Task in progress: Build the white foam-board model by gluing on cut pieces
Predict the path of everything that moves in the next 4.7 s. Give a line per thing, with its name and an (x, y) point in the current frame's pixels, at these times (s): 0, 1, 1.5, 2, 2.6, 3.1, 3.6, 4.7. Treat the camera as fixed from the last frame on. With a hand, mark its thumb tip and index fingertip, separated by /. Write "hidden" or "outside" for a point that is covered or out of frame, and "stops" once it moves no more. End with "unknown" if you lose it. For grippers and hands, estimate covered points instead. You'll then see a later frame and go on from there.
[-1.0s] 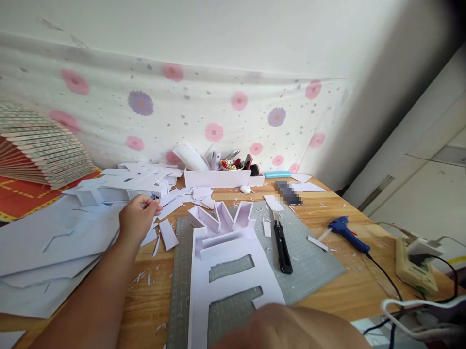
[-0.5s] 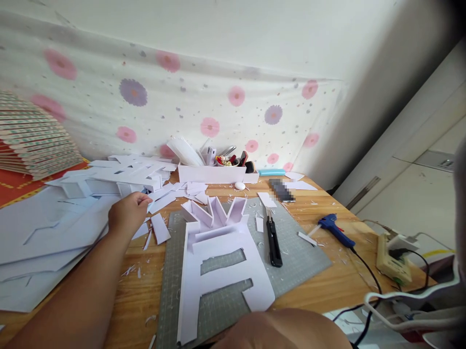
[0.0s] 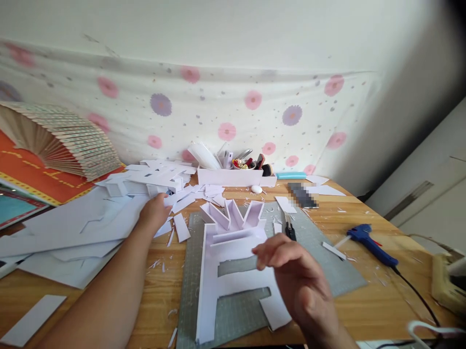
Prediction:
large white foam-board offcut sheet: (91, 219) (97, 218) (63, 300) (5, 228) (23, 243) (54, 204) (118, 221) (118, 221)
white foam-board strip: hidden hidden hidden hidden hidden (267, 203) (251, 227) (246, 247)
left hand: (170, 206)/(168, 200) (183, 224)/(185, 211) (173, 290)/(183, 267) (18, 264)/outside (164, 191)/(158, 156) (164, 194)/(179, 172) (224, 230)/(236, 221) (224, 252)/(219, 261)
right hand: (299, 297)/(271, 266) (256, 255)/(251, 252) (202, 262)/(196, 254) (238, 206)/(237, 215) (257, 237)/(253, 250) (290, 221)/(287, 232) (279, 237)/(277, 239) (280, 240)/(275, 241)

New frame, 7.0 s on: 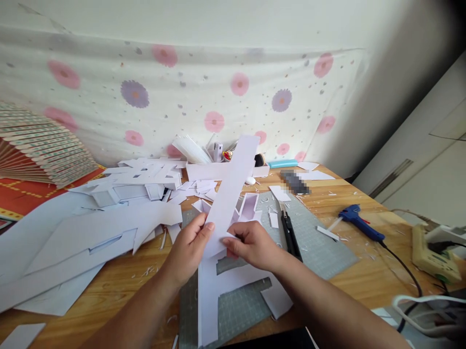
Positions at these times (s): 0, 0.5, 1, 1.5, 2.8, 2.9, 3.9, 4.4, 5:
white foam-board strip: (230, 194) (230, 203) (203, 189) (218, 199) (259, 234) (260, 235) (258, 237) (257, 238) (263, 238)
black utility knife: (290, 236) (290, 236) (290, 236) (292, 241) (316, 234) (314, 235) (330, 301) outside (359, 336)
left hand: (217, 223)/(215, 232) (217, 222)/(219, 238) (200, 209)/(202, 214) (200, 224)/(215, 220) (235, 239)/(240, 241) (234, 241)/(237, 244) unknown
right hand: (217, 243)/(231, 255) (215, 271)/(218, 278) (254, 188)/(256, 182) (279, 220)/(285, 207) (294, 223)/(296, 219) (293, 225)/(295, 220) (306, 275)/(294, 232) outside/(291, 279) (289, 295)/(279, 267)

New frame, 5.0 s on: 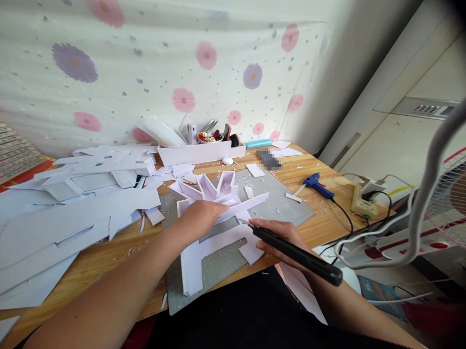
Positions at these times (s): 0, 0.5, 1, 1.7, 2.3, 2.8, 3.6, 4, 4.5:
white foam-board strip: (237, 208) (237, 208) (234, 210) (234, 211) (230, 190) (216, 216) (195, 194) (194, 188) (191, 192)
short white foam-board piece: hidden hidden hidden hidden hidden (245, 205) (265, 187) (266, 191) (266, 191)
black utility knife: (295, 252) (276, 221) (266, 202) (301, 216) (258, 211) stops
blue hot glue gun: (317, 185) (317, 185) (317, 185) (317, 185) (317, 185) (317, 185) (317, 185) (312, 180) (248, 150)
left hand: (220, 216)/(227, 216) (217, 215)/(228, 214) (218, 216)/(228, 215) (221, 214)/(229, 216) (208, 195)/(204, 202) (213, 208)/(204, 213) (194, 181)/(189, 191) (192, 177)/(187, 186) (185, 175)/(185, 184)
right hand: (257, 244)/(249, 227) (248, 219)/(250, 220) (246, 211)/(250, 217) (259, 197)/(258, 194) (277, 189)/(268, 181) (250, 188)/(263, 199) (279, 186)/(278, 182) (316, 188)/(316, 184) (241, 171)/(240, 171)

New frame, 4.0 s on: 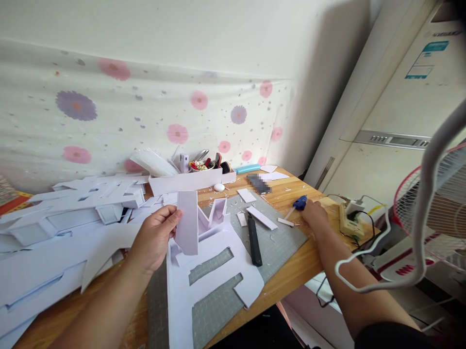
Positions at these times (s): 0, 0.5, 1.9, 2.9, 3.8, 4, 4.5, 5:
white foam-board strip: (187, 222) (185, 226) (184, 232) (174, 224) (161, 218) (157, 216) (149, 211) (146, 210)
blue hot glue gun: (301, 204) (237, 185) (217, 207) (208, 219) (197, 233) (196, 235) (194, 240) (198, 239)
left hand: (186, 211)/(180, 220) (179, 209)/(178, 218) (180, 211)/(182, 215) (167, 205)/(170, 212) (152, 202)/(157, 207) (149, 201)/(153, 207) (138, 198)/(145, 201) (137, 197)/(140, 205)
right hand: (306, 210)/(306, 206) (234, 201)/(233, 200) (216, 223)/(228, 228) (211, 232)/(223, 237) (207, 241)/(218, 244) (207, 243)/(218, 245) (207, 246)/(216, 248) (212, 242)/(222, 244)

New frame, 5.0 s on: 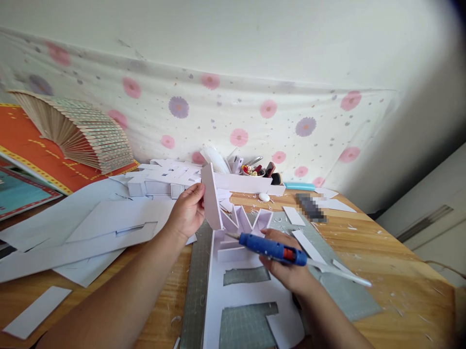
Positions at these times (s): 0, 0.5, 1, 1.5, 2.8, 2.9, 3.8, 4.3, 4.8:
white foam-board strip: (211, 197) (261, 243) (269, 254) (271, 258) (268, 256) (268, 256) (267, 257) hidden hidden
short white foam-board piece: (309, 246) (309, 246) (309, 246) (309, 246) (309, 246) (309, 246) (309, 246) (309, 246) (324, 256)
blue hot glue gun: (272, 249) (318, 209) (319, 207) (318, 209) (314, 207) (314, 207) (311, 209) (396, 226) (389, 235)
left hand: (209, 183)/(207, 191) (254, 239)/(248, 243) (261, 254)/(254, 252) (262, 258)/(257, 255) (257, 257)/(249, 257) (257, 257)/(249, 257) (258, 259)/(250, 257) (274, 239)/(271, 244) (315, 253)/(313, 250)
right hand: (261, 252)/(270, 258) (299, 215)/(301, 215) (301, 214)/(303, 215) (299, 214)/(300, 215) (297, 212)/(296, 214) (297, 212)/(296, 214) (294, 214)/(293, 215) (369, 225)/(369, 226) (368, 233)/(365, 234)

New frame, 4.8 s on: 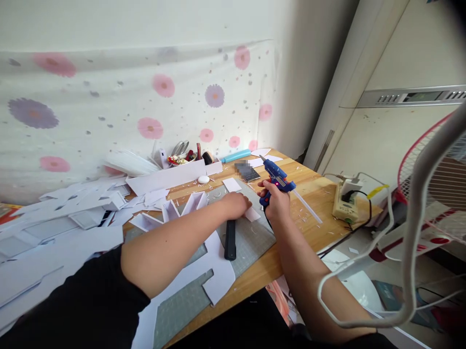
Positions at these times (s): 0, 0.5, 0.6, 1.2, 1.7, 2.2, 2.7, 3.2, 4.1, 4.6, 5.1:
short white foam-board piece: (251, 212) (249, 200) (246, 195) (83, 296) outside outside (6, 348) (11, 341) (0, 344) outside outside
blue hot glue gun: (277, 176) (279, 176) (279, 175) (201, 234) (189, 249) (180, 260) (184, 257) (185, 253) (182, 262) (178, 270) (177, 279)
left hand: (245, 214)/(245, 211) (241, 207)/(242, 210) (237, 198)/(237, 203) (129, 259)/(141, 263) (94, 276)/(113, 261) (101, 281)/(100, 277) (103, 282)/(114, 268) (103, 283)/(114, 272) (95, 281)/(105, 269) (88, 278)/(94, 269) (77, 277)/(87, 266)
right hand: (264, 182)/(266, 183) (266, 181)/(268, 183) (265, 182)/(267, 183) (180, 254)/(189, 254) (164, 275)/(172, 269) (154, 282)/(163, 281) (162, 275)/(177, 280) (163, 272)/(180, 276) (161, 282)/(183, 283) (159, 289)/(180, 292) (155, 297)/(181, 298)

